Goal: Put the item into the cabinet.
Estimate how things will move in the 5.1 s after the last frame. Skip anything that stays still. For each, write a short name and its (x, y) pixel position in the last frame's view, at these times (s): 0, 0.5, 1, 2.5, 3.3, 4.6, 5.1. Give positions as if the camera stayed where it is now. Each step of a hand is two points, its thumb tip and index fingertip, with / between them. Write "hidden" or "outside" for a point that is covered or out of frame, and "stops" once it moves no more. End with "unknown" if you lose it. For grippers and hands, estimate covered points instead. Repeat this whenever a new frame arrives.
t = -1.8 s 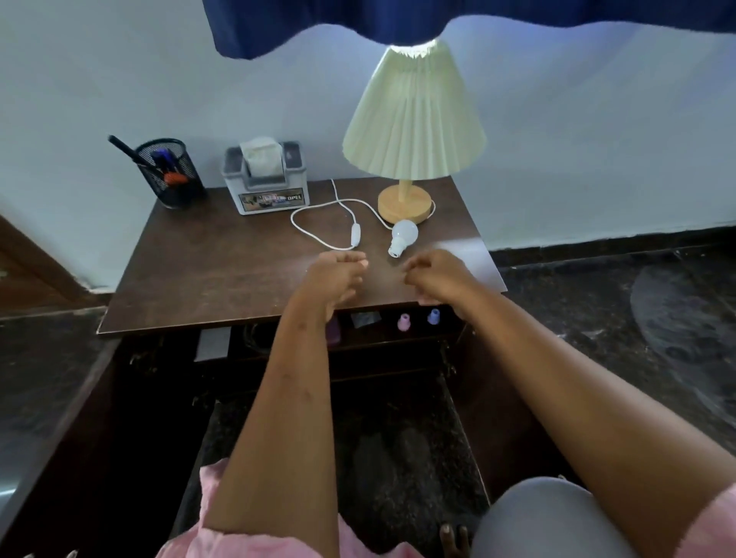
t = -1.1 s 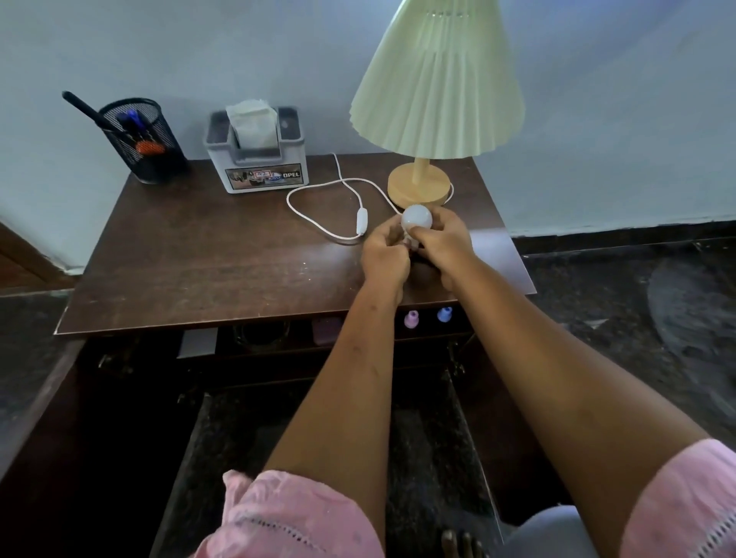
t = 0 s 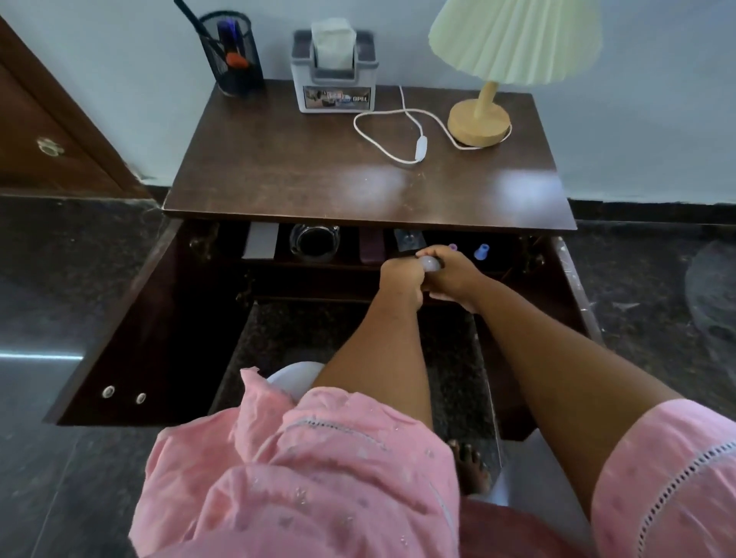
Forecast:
white light bulb: (429, 265) (417, 243) (421, 242) hidden (419, 246) stops
right hand: (411, 274)/(410, 261) (411, 246)/(412, 234) (418, 235)/(417, 232) (399, 274)/(408, 232) (253, 323)/(260, 271) (334, 159)/(344, 126) (360, 84)/(367, 52)

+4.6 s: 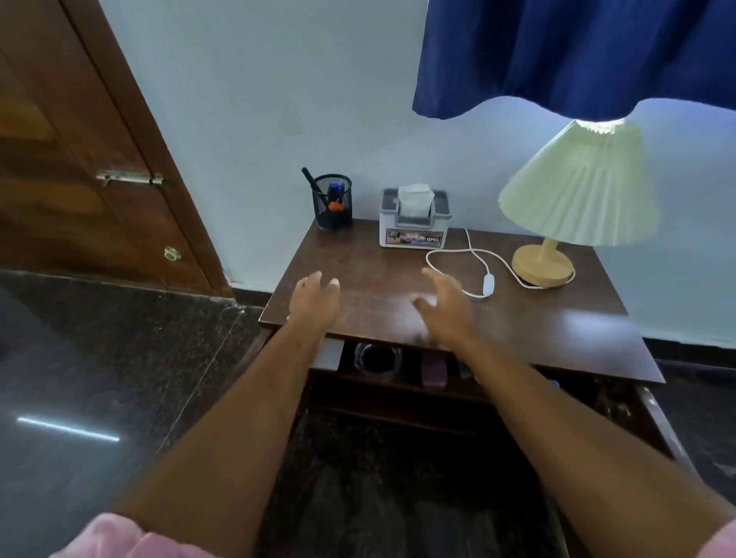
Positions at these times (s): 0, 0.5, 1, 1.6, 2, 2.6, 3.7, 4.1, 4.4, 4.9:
brown cabinet door: (247, 362) (247, 362) (247, 362) (247, 362) (247, 362) (247, 362) (247, 362) (247, 362) (255, 439) (331, 416)
left hand: (331, 279)/(318, 271) (386, 230)/(372, 213) (375, 238)/(354, 218) (303, 237)/(287, 223) (290, 216)/(279, 200) (304, 219)/(294, 202) (316, 231)/(311, 210) (254, 326)/(240, 310) (222, 397)/(220, 427) (340, 380)/(331, 395)
right hand: (414, 296)/(423, 269) (435, 234)/(441, 211) (433, 245)/(456, 203) (355, 254)/(362, 214) (344, 216)/(320, 206) (333, 214)/(324, 210) (345, 226)/(326, 195) (339, 289)/(308, 241) (331, 366)/(320, 312) (353, 402)/(354, 407)

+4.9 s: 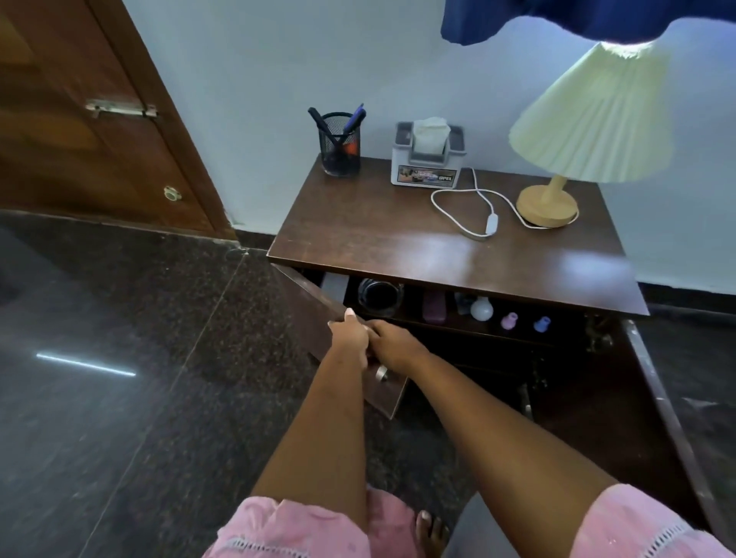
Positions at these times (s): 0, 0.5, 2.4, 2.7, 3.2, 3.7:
brown cabinet door: (337, 339) (349, 322) (349, 313) stops
brown cabinet door: (621, 420) (621, 420) (559, 382) (537, 353) (523, 338) (533, 341)
left hand: (346, 308)/(336, 323) (368, 292)/(345, 303) (517, 364)/(518, 367) (453, 335)/(443, 349) (461, 325)/(463, 317) (469, 323)/(477, 307)
right hand: (357, 326)/(359, 332) (452, 305)/(438, 322) (514, 364)/(516, 369) (497, 333)/(512, 339) (471, 326)/(517, 319) (472, 326)/(500, 309)

